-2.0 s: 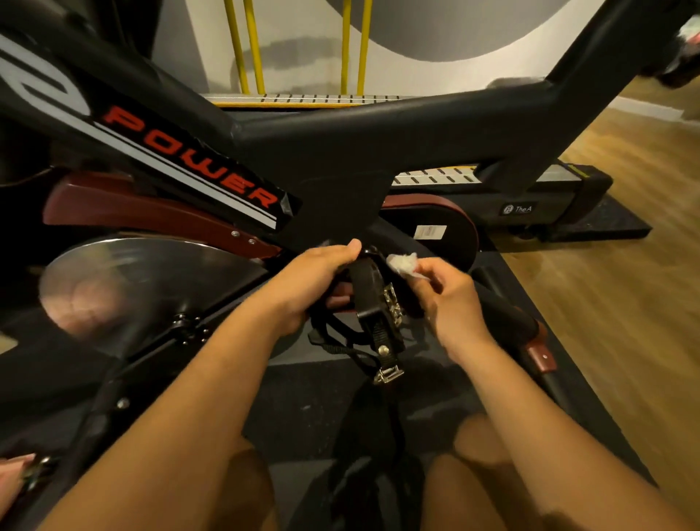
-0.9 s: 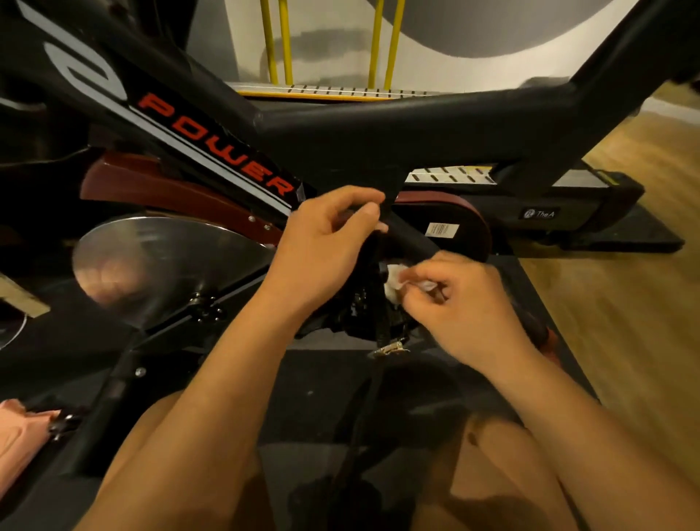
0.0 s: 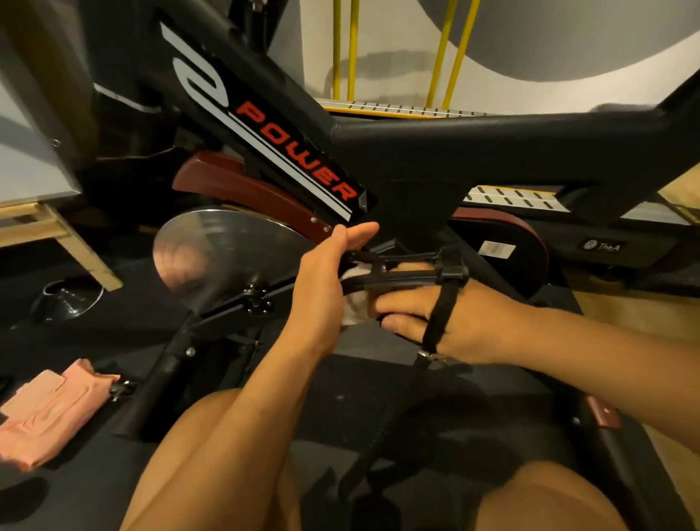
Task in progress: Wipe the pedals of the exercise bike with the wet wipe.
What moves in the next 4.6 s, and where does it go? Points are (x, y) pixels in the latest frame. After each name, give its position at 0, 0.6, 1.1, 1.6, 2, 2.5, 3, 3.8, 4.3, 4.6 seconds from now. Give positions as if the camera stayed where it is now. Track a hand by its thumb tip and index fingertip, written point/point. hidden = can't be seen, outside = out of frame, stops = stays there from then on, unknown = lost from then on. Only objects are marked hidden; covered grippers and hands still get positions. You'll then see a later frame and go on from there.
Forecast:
white wet wipe: (355, 299) (500, 293) (458, 278) (373, 272) (405, 258) (401, 261) (371, 268) (336, 320) (350, 361) (357, 367)
black bike pedal with toe cage and strap: (396, 289) (421, 293) (406, 296) (378, 305) (385, 285) (382, 277) (377, 291) (329, 335) (346, 383) (357, 388)
left hand: (340, 226)/(380, 226) (342, 215)/(390, 232) (320, 223)/(366, 212) (325, 237)/(363, 230) (342, 224)/(381, 223) (345, 228)/(378, 218) (340, 245)/(365, 233) (314, 299)/(328, 289) (330, 350)/(343, 344) (338, 355)/(349, 350)
right hand: (378, 317)/(358, 310) (503, 290)/(524, 307) (459, 260)/(471, 273) (374, 252)/(389, 260) (406, 244)/(412, 272) (407, 242)/(414, 273) (385, 253)/(393, 281) (348, 306)/(354, 331) (356, 349)/(361, 367) (362, 358)/(367, 372)

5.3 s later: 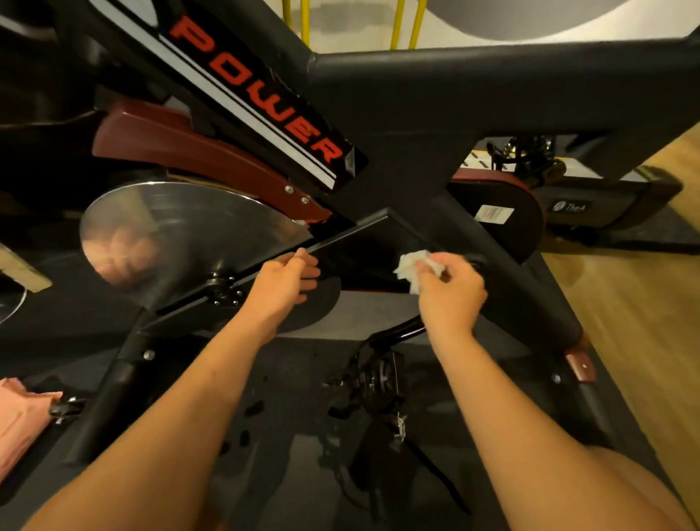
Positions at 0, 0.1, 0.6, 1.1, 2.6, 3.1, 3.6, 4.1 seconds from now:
white wet wipe: (413, 268) (384, 269) (375, 267) (342, 252) (414, 245) (420, 257) (361, 285) (306, 260)
left hand: (304, 247)/(321, 259) (308, 242)/(327, 257) (322, 237)/(339, 259) (325, 299)/(311, 242) (330, 312)/(289, 245) (342, 314)/(288, 244) (330, 325)/(289, 243) (334, 331)/(289, 243)
right hand: (427, 261)/(429, 256) (389, 264)/(389, 258) (377, 278)/(376, 259) (337, 254)/(333, 252) (413, 245)/(419, 240) (417, 256)/(418, 257) (364, 275)/(365, 277) (312, 261)/(311, 260)

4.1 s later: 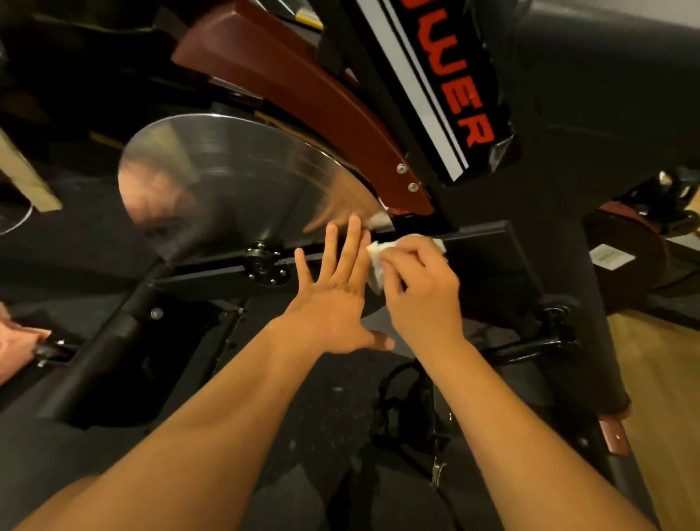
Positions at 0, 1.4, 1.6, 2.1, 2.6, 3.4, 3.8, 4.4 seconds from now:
white wet wipe: (383, 257) (383, 243) (380, 243) (450, 255) (411, 285) (356, 289) (352, 230) (285, 262)
left hand: (394, 347)/(365, 232) (381, 338)/(368, 231) (378, 337)/(368, 230) (388, 333)/(369, 232) (390, 326)/(373, 232) (323, 311)/(323, 240) (331, 243)/(334, 248) (335, 288)/(299, 275)
right hand: (392, 260)/(388, 258) (401, 264)/(394, 228) (391, 251)/(385, 220) (467, 279)/(455, 272) (403, 288)/(418, 281) (356, 292)/(355, 274) (367, 269)/(343, 253) (441, 280)/(408, 258)

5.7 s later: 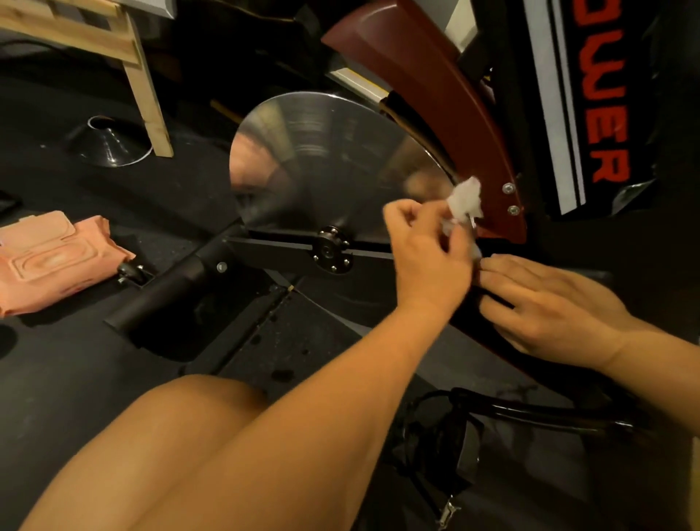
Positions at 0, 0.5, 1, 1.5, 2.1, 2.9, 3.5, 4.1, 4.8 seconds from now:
white wet wipe: (465, 208) (453, 213) (408, 172) (379, 173) (381, 217) (391, 181) (341, 144) (262, 190) (308, 149)
left hand: (454, 225)/(451, 215) (419, 259)/(441, 217) (387, 207)/(399, 179) (366, 177)/(363, 194) (369, 200)/(365, 217) (388, 246)/(396, 197) (359, 146)/(343, 152) (291, 199)/(258, 180) (355, 202)/(319, 147)
right hand: (497, 305)/(492, 293) (474, 292)/(456, 272) (475, 282)/(437, 261) (464, 279)/(431, 259) (457, 293)/(442, 267) (453, 291)/(426, 245) (444, 294)/(418, 242) (411, 280)/(378, 228) (421, 284)/(394, 259)

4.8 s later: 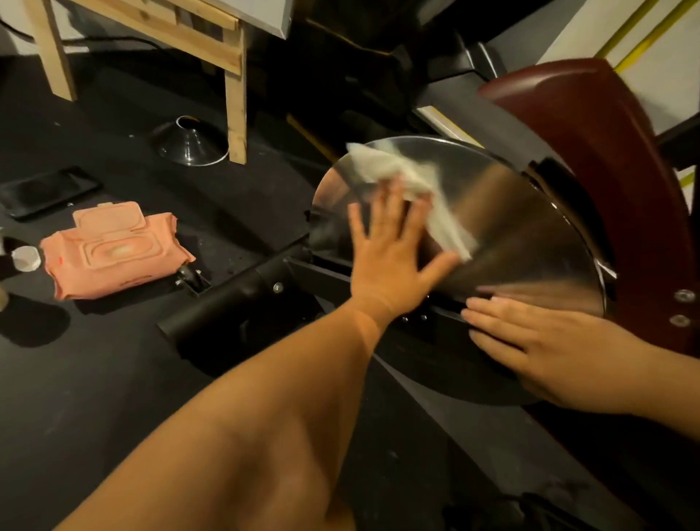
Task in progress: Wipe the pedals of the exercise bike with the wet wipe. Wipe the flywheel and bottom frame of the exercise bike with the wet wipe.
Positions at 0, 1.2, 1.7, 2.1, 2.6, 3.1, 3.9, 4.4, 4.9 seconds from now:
white wet wipe: (410, 192) (384, 270) (382, 256) (361, 270) (252, 302) (198, 319) (228, 275) (217, 288) (216, 281)
left hand: (448, 256)/(423, 192) (383, 288)/(369, 294) (390, 280)/(384, 291) (351, 271)/(354, 262) (200, 240)/(209, 243) (180, 299)/(191, 278) (227, 254)/(237, 261) (222, 271)/(229, 269) (218, 275)/(235, 257)
right hand: (520, 369)/(483, 328) (452, 343)/(439, 295) (455, 346)/(436, 296) (444, 337)/(432, 306) (300, 334)/(295, 343) (228, 322)/(225, 326) (236, 271)/(235, 268) (231, 281)/(235, 278) (234, 274)/(233, 279)

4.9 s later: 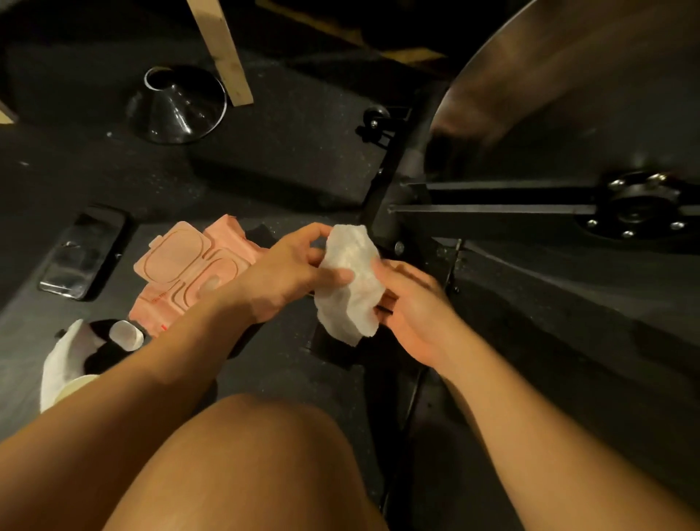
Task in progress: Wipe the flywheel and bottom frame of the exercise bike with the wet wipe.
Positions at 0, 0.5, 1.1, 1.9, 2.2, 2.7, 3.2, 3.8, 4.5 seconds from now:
white wet wipe: (349, 282) (350, 289) (345, 289) (361, 277) (380, 344) (381, 316) (340, 293) (332, 294) (336, 413)
left hand: (351, 277)/(348, 240) (342, 247)/(352, 248) (315, 269)/(327, 259) (312, 251)/(300, 217) (285, 298)/(296, 282) (334, 335)/(335, 310) (317, 264)/(310, 279) (283, 283)/(286, 267) (285, 287)/(292, 280)
right hand: (367, 266)/(362, 268) (385, 250)/(390, 239) (368, 274)/(379, 251) (396, 269)/(417, 255) (354, 316)/(339, 284) (378, 321)/(376, 295) (322, 263)/(343, 259) (339, 295)/(331, 266) (380, 387)/(359, 375)

